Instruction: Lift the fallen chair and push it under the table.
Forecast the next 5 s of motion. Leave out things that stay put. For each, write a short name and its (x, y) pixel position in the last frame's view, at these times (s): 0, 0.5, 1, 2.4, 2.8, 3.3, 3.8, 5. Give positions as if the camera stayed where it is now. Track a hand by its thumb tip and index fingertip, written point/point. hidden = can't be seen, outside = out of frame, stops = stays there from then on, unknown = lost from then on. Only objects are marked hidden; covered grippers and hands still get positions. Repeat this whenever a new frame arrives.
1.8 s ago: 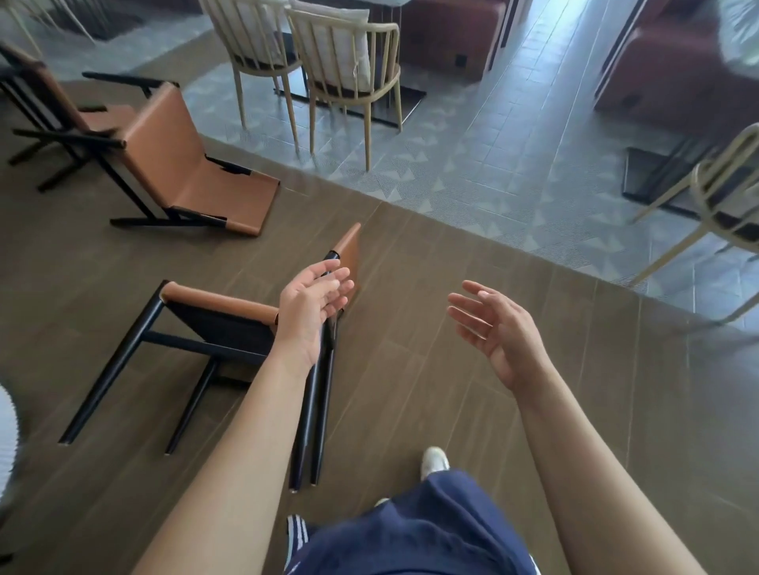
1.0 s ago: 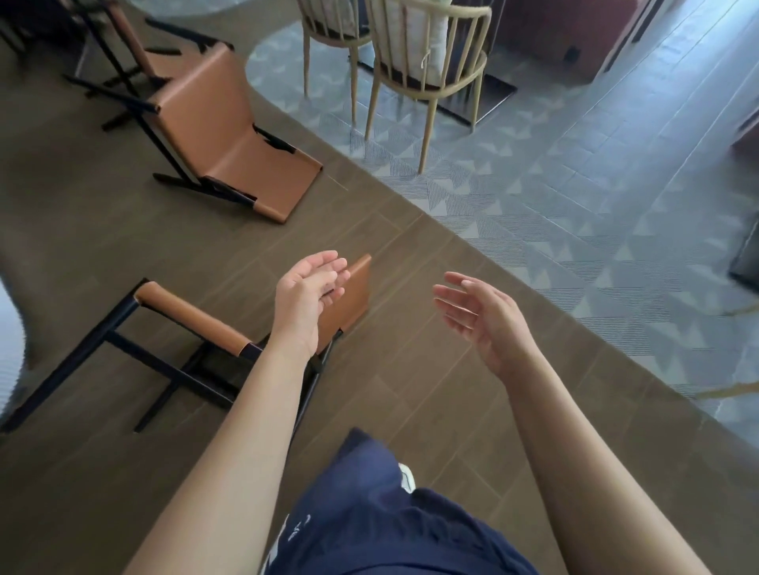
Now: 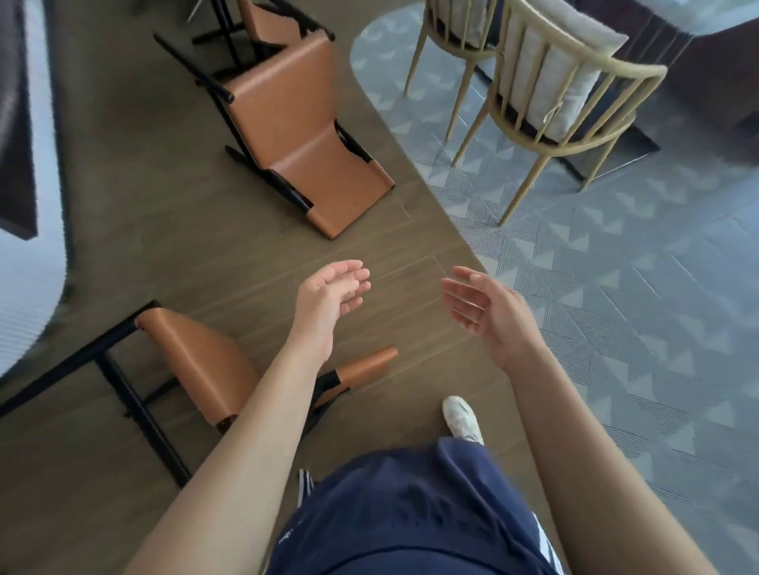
tan leather chair with black frame: (219, 391) (219, 391) (219, 391) (219, 391) (219, 391) (233, 386) (225, 388) (170, 418)
left hand: (352, 283)/(361, 266) (391, 252)/(389, 236) (400, 259)/(401, 243) (410, 335)/(411, 323) (420, 352)/(413, 341) (386, 361)/(378, 356) (385, 360)/(388, 363) (291, 388)/(296, 382)
right hand: (468, 279)/(450, 272) (456, 215)/(443, 215) (445, 232)/(433, 234) (419, 325)/(414, 328) (414, 345)/(412, 348) (389, 354)/(386, 365) (374, 359)/(368, 359) (317, 346)/(317, 362)

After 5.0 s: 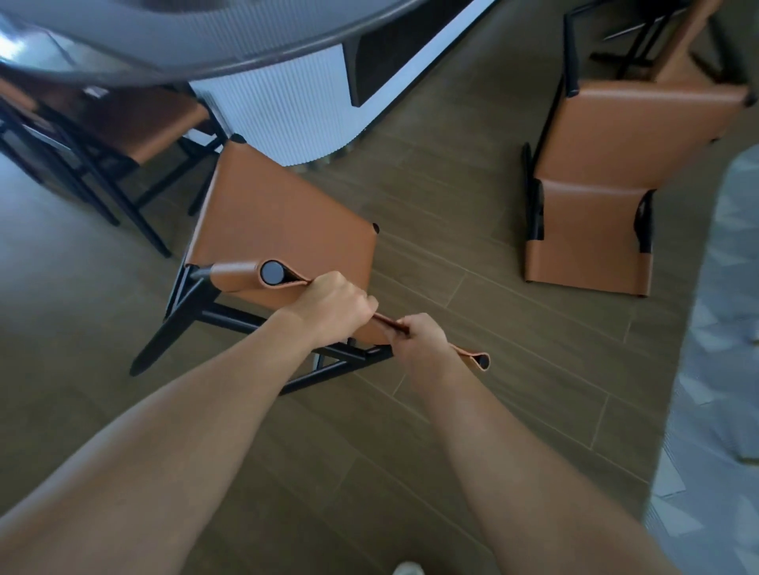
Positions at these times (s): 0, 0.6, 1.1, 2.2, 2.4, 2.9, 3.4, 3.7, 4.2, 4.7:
tan leather chair with black frame: (285, 255) (276, 238) (256, 229) (226, 266) (228, 272) (233, 278) (237, 280) (242, 283) (244, 285) (238, 279)
left hand: (347, 306)/(357, 308) (298, 228)/(310, 233) (231, 208)/(229, 198) (120, 234)/(125, 245) (132, 255)/(124, 256) (144, 266)/(160, 276) (144, 266)/(158, 268) (149, 254)/(167, 283) (159, 267)/(163, 279) (161, 253)/(165, 267)
right hand: (404, 308)/(390, 319) (347, 248)/(344, 246) (293, 199)/(309, 197) (190, 223)/(213, 202) (187, 226)/(217, 207) (210, 232)/(210, 222) (261, 215)/(267, 219) (263, 203)/(272, 208) (267, 223)/(266, 218) (269, 214)/(267, 204)

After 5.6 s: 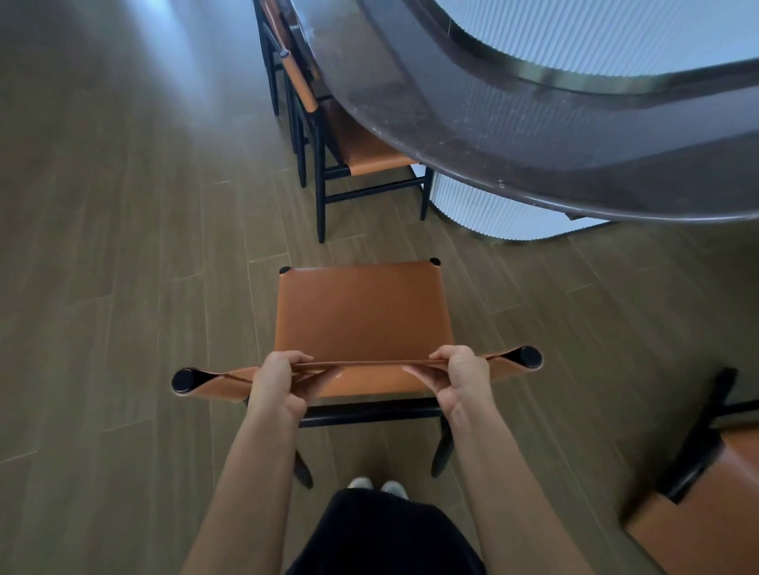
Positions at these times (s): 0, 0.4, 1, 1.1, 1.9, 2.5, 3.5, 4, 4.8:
tan leather chair with black frame: (363, 346) (365, 321) (462, 311) (491, 315) (693, 320) (728, 262) (686, 240) (696, 251) (701, 257)
left hand: (317, 361)/(314, 355) (316, 309)/(313, 301) (441, 246)/(444, 236) (476, 243)/(479, 233) (731, 236)/(752, 221) outside (750, 179)/(754, 171) (752, 173)/(743, 189) outside/(742, 233)
right hand: (427, 361)/(435, 347) (430, 310)/(444, 296) (568, 294)/(583, 285) (607, 300)/(626, 292) outside outside outside outside outside

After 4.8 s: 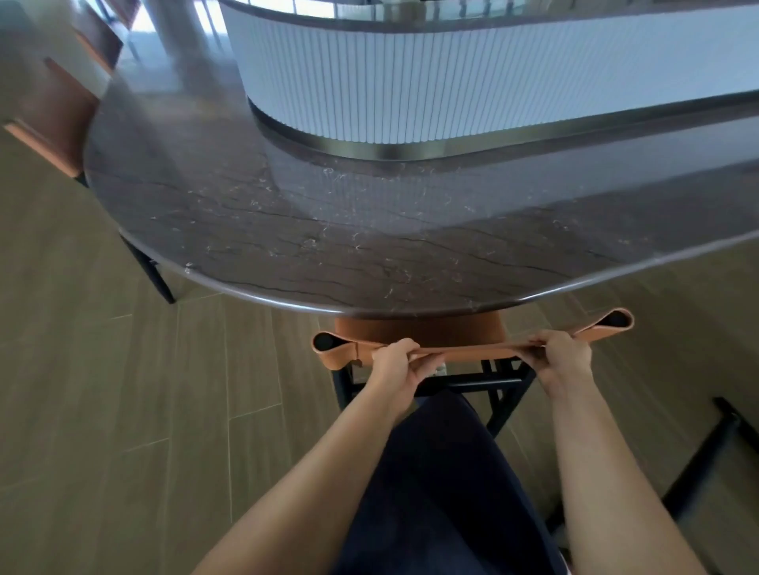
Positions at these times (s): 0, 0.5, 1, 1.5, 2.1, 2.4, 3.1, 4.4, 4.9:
left hand: (419, 347)/(408, 344) (451, 334)/(436, 337) (458, 336)/(454, 330) (455, 334)/(457, 335) (462, 342)/(472, 354) (499, 386)/(509, 386) outside unknown
right hand: (533, 342)/(544, 334) (549, 328)/(558, 320) (551, 324)/(559, 325) (563, 326)/(558, 326) (587, 397)/(575, 374) (623, 507)/(612, 473) outside unknown

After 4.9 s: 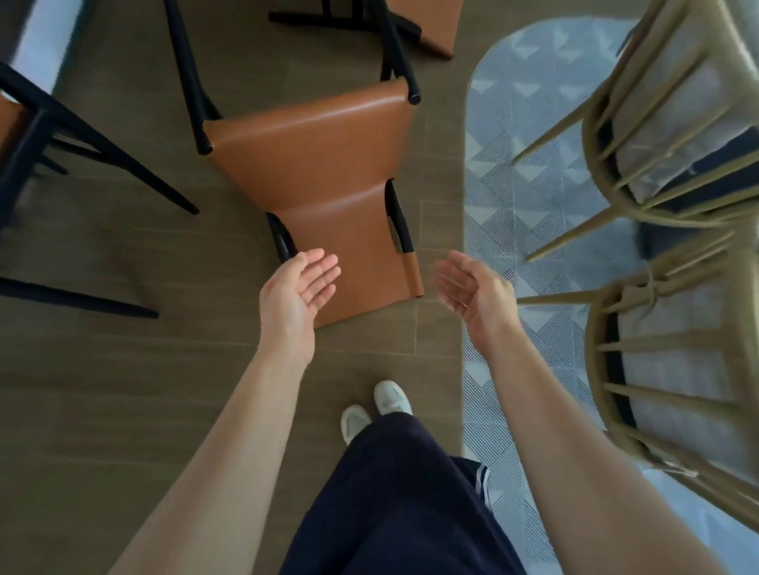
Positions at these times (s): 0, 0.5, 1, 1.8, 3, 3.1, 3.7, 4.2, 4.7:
tan leather chair with black frame: (326, 190) (326, 190) (326, 190) (326, 190) (342, 250) (340, 243) (319, 163) (281, 48) outside
left hand: (304, 258)/(324, 253) (354, 288)/(362, 287) (368, 282)/(371, 282) (363, 305)/(365, 300) (344, 312)/(354, 291) (341, 307)/(353, 285) (314, 246)/(330, 223) (271, 122)/(292, 109) (242, 30)/(260, 23)
right hand: (462, 261)/(449, 255) (415, 283)/(408, 281) (391, 291)/(385, 289) (382, 310)/(378, 308) (370, 299)/(369, 295) (371, 295)/(370, 291) (365, 231)/(354, 227) (341, 111)/(345, 117) (319, 22)/(324, 28)

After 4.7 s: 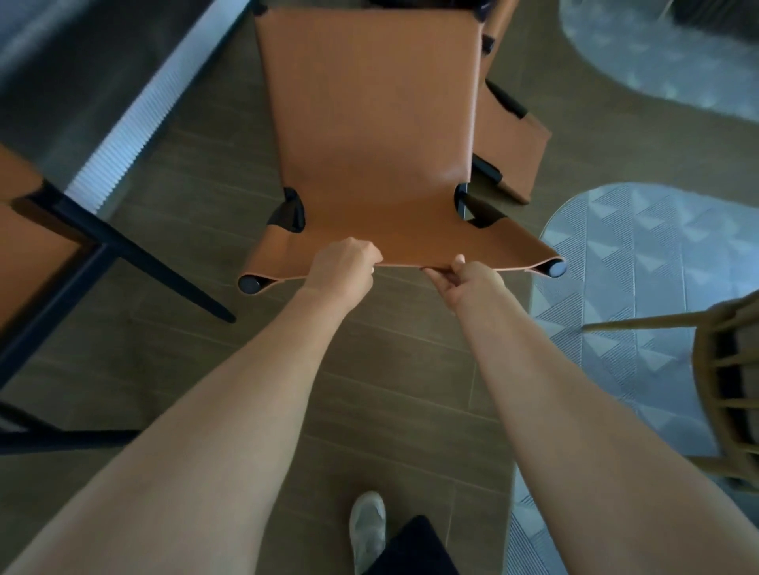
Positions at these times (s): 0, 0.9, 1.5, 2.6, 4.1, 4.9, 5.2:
tan leather chair with black frame: (377, 172) (384, 107) (378, 109) (396, 175) (375, 113) (369, 94) (370, 92)
left hand: (355, 260)/(376, 248) (348, 184)/(369, 166) (326, 148)/(326, 182) (365, 280)/(343, 277) (341, 104)/(328, 108) (338, 83)/(319, 86) (339, 84)/(321, 78)
right hand: (447, 259)/(449, 260) (437, 179)/(443, 183) (440, 175)/(448, 177) (489, 269)/(493, 258) (458, 111)/(463, 98) (451, 90)/(459, 76) (451, 90)/(457, 79)

